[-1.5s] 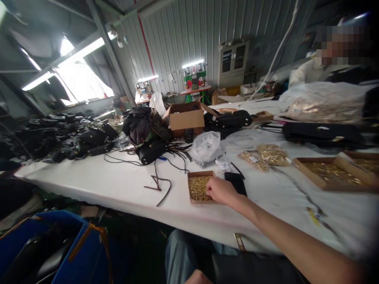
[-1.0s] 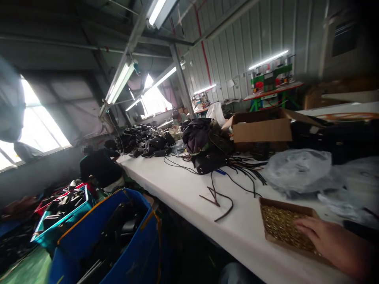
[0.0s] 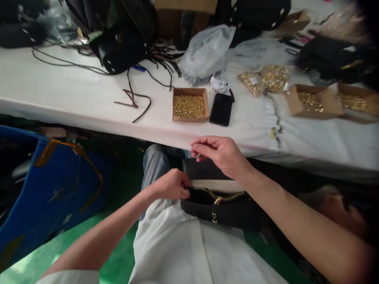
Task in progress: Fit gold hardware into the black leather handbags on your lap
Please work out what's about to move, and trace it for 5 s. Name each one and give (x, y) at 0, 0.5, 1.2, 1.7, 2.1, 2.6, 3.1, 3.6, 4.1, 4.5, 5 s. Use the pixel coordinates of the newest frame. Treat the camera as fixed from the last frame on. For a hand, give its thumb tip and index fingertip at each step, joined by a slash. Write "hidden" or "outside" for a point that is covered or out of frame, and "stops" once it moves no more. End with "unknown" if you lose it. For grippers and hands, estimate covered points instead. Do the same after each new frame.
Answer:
black leather handbag with gold clasp: (218, 195) (216, 197) (218, 200) (219, 201) (223, 200) (221, 200) (223, 202) stops
small gold stud: (191, 147) (192, 179) (197, 180) (197, 179) (196, 193) (195, 192) hidden hidden hidden (196, 200) (196, 201)
left hand: (187, 196)/(188, 194) (187, 196)/(190, 196) (190, 199)/(194, 198) (191, 200)/(194, 198) (189, 197)/(191, 200) (189, 197)/(191, 199) (191, 198)/(193, 201) (192, 199)/(197, 201) stops
right hand: (194, 145)/(192, 144) (193, 180)/(193, 179) (198, 179)/(197, 179) (199, 181)/(200, 182) (201, 195)/(199, 198) (201, 194)/(200, 197) (201, 197)/(197, 199) (202, 199)/(198, 200) (201, 198)/(197, 200) (202, 199)/(201, 202) (201, 200)/(201, 203)

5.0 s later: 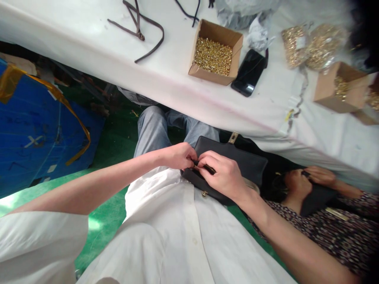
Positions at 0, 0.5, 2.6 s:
black leather handbag with gold clasp: (226, 171) (228, 171) (235, 169)
right hand: (202, 166)/(201, 168) (200, 167)/(202, 168) (209, 169)/(208, 170)

